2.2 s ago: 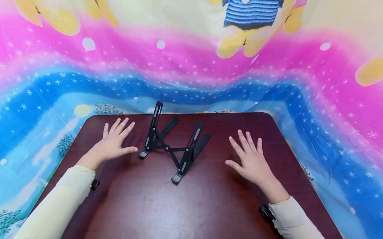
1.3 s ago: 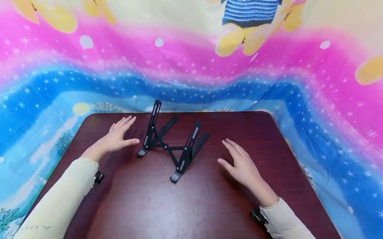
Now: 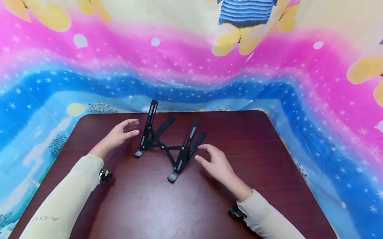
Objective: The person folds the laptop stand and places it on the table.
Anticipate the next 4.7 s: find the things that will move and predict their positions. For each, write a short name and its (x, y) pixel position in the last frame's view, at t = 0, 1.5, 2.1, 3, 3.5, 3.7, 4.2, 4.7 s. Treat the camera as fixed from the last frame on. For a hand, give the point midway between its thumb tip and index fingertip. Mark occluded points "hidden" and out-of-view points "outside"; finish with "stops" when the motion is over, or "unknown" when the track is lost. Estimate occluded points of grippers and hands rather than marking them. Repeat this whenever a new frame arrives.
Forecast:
black folding laptop stand: (163, 147) (164, 148) (166, 146) (169, 146) (172, 145) (174, 145) (178, 145) (179, 145)
left hand: (139, 125) (147, 134) (147, 136) (149, 140) (150, 142) (152, 143) (155, 145) (156, 146)
right hand: (199, 152) (185, 160) (189, 157) (195, 151) (198, 149) (200, 148) (204, 145) (206, 144)

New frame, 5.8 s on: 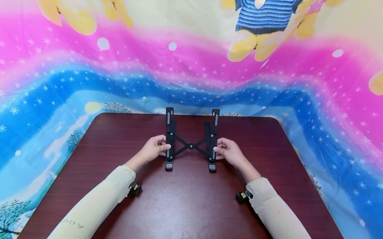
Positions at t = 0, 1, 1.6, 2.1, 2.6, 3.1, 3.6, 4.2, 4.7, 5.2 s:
black folding laptop stand: (191, 146) (193, 142) (194, 140) (196, 140) (195, 139) stops
left hand: (171, 146) (175, 147) (179, 148) (181, 148) (183, 148) (185, 148) (187, 148) (188, 148) (191, 148) (192, 148)
right hand: (216, 148) (215, 148) (213, 149) (212, 149) (210, 149) (209, 149) (207, 150) (206, 150) stops

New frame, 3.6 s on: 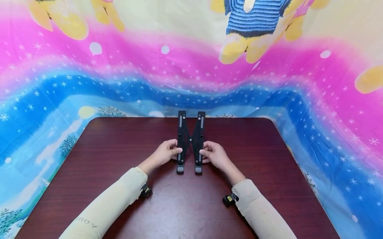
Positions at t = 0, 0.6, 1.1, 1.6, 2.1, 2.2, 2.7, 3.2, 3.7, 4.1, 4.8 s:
left hand: (182, 150) (183, 150) (186, 150) (187, 150) (189, 150) (189, 150) (190, 150) (190, 152) (188, 159) stops
right hand: (202, 151) (201, 151) (199, 151) (198, 151) (197, 150) (197, 151) (198, 151) (200, 149) (208, 130) (206, 115) (202, 115)

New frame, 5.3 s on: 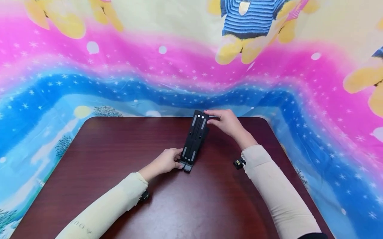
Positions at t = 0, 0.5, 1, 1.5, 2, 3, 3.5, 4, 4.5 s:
left hand: (185, 158) (187, 162) (186, 162) (186, 160) (185, 158) (183, 157) (178, 154) (177, 152) (193, 137)
right hand: (207, 117) (204, 117) (208, 119) (208, 118) (210, 120) (211, 122) (208, 125) (208, 126) (220, 136)

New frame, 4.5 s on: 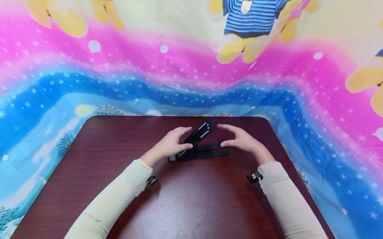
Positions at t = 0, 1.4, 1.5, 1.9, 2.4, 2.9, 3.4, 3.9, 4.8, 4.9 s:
left hand: (194, 137) (214, 125) (214, 125) (213, 127) (211, 129) (209, 130) (207, 129) stops
right hand: (221, 135) (226, 151) (227, 152) (227, 154) (225, 157) (221, 162) (219, 163) (218, 157) (215, 162) (214, 162)

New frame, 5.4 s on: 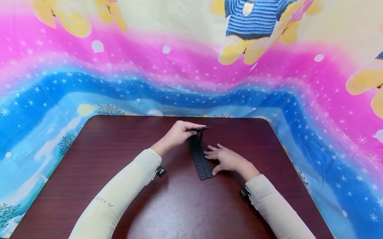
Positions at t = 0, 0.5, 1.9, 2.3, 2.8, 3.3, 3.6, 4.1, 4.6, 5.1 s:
left hand: (203, 129) (202, 129) (196, 131) (190, 133) (191, 139) (192, 143) (192, 143) (192, 142) (192, 137) (192, 136)
right hand: (210, 165) (206, 167) (205, 154) (206, 145) (204, 141) (201, 142) (201, 144) (200, 143) (200, 140) (200, 137)

